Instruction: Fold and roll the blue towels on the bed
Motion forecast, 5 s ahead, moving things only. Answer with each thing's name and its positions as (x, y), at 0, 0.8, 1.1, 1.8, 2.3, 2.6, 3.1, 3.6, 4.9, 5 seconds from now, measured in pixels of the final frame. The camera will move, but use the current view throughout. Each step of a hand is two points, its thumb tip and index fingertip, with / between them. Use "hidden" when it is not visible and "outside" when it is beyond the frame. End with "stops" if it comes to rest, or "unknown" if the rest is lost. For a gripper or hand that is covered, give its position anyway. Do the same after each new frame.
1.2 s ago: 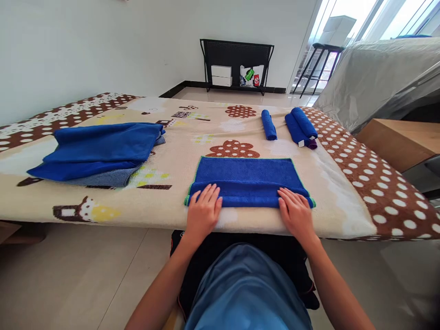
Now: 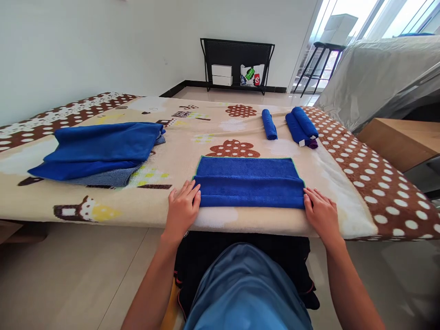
left hand: (199, 194)/(203, 186) (207, 191)/(209, 180) (187, 200)/(191, 188) (192, 201)/(200, 196) (190, 205)/(197, 201) (241, 204)/(248, 195) (198, 192)/(199, 185) (243, 192)/(245, 184) (194, 187)/(194, 177) (192, 195)/(197, 184)
right hand: (306, 197)/(302, 190) (294, 189)/(288, 183) (313, 202)/(306, 191) (308, 204)/(300, 198) (307, 206)/(299, 203) (265, 204)/(254, 195) (298, 195)/(295, 189) (255, 191)/(251, 187) (305, 187)/(301, 181) (307, 195)/(303, 186)

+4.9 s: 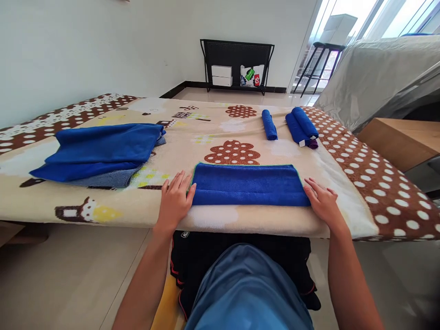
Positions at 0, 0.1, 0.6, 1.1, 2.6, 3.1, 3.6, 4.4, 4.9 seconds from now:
left hand: (194, 187)/(194, 178) (192, 196)/(197, 185) (200, 199)/(209, 191) (199, 195)/(207, 193) (196, 206)/(207, 196) (201, 193)/(208, 189) (196, 197)/(205, 195) (238, 199)/(245, 191) (204, 203)/(210, 191)
right hand: (305, 187)/(302, 181) (307, 195)/(303, 186) (298, 202)/(290, 195) (298, 198)/(291, 197) (300, 209)/(291, 197) (292, 195)/(286, 190) (293, 195)/(286, 195) (260, 202)/(249, 190) (280, 205)/(272, 192)

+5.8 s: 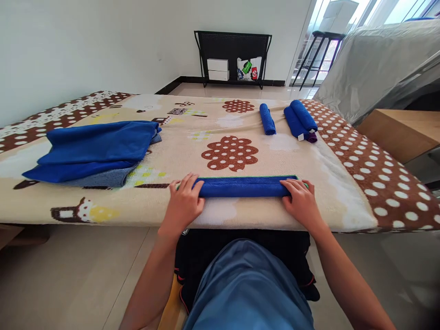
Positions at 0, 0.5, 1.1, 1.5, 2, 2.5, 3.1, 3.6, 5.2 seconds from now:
blue towel with green trim: (243, 187) (243, 187) (241, 189) (240, 194) (242, 185) (242, 185) (242, 184) (242, 185) (276, 109)
left hand: (199, 196)/(207, 184) (238, 195)/(244, 184) (183, 201)/(190, 190) (179, 196)/(186, 193) (241, 192)/(245, 178) (212, 194)/(212, 179) (190, 192)/(195, 179) (191, 194)/(193, 181) (250, 189)/(249, 181)
right hand: (287, 195)/(279, 183) (254, 194)/(245, 182) (299, 196)/(292, 184) (300, 193)/(293, 189) (250, 192)/(244, 178) (271, 192)/(270, 175) (289, 189)/(286, 174) (292, 190)/(288, 176) unknown

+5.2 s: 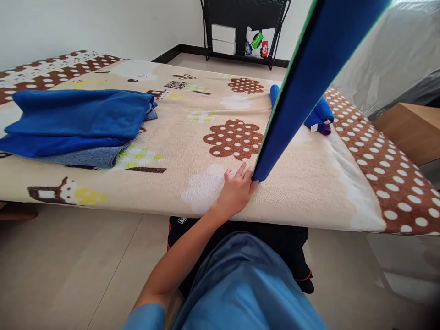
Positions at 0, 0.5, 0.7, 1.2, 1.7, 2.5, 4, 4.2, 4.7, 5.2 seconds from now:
blue towel with green trim: (302, 87) (284, 59) (279, 51) (268, 34) (260, 95) (266, 98) stops
long plain blue towel: (81, 113) (81, 113) (81, 113) (81, 113) (81, 113) (81, 113) (116, 93) (200, 118) (205, 117) (206, 130)
left hand: (256, 181)/(255, 173) (230, 163)/(231, 155) (216, 161)/(221, 158) (213, 161)/(219, 159) (214, 161)/(220, 159) (161, 140)/(161, 131) (150, 60)/(150, 83) (237, 120)/(223, 133) (250, 139)/(243, 141) (259, 164)/(257, 170)

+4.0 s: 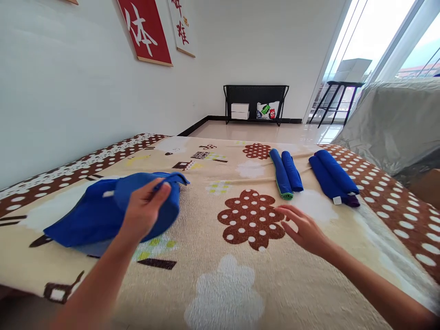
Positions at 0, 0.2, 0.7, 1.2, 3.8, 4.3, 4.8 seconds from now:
long plain blue towel: (155, 200) (220, 231) (226, 243) (227, 277) hidden hidden (268, 236)
left hand: (184, 192)/(181, 197) (258, 263)/(243, 269) (276, 311)/(268, 319) outside unknown
right hand: (284, 223)/(274, 211) (259, 260)/(252, 245) (288, 299)/(283, 293) outside unknown

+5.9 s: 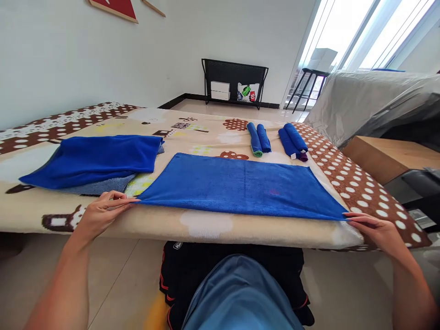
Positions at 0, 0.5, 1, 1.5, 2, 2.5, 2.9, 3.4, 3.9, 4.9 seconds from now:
left hand: (132, 206)/(136, 200) (128, 218)/(134, 211) (134, 196)/(146, 198) (231, 225)/(237, 223) (226, 224)/(232, 222) (242, 203)/(248, 192) (244, 204)/(244, 191) (171, 210)/(166, 196) (221, 187)/(229, 173) (198, 161)/(194, 157)

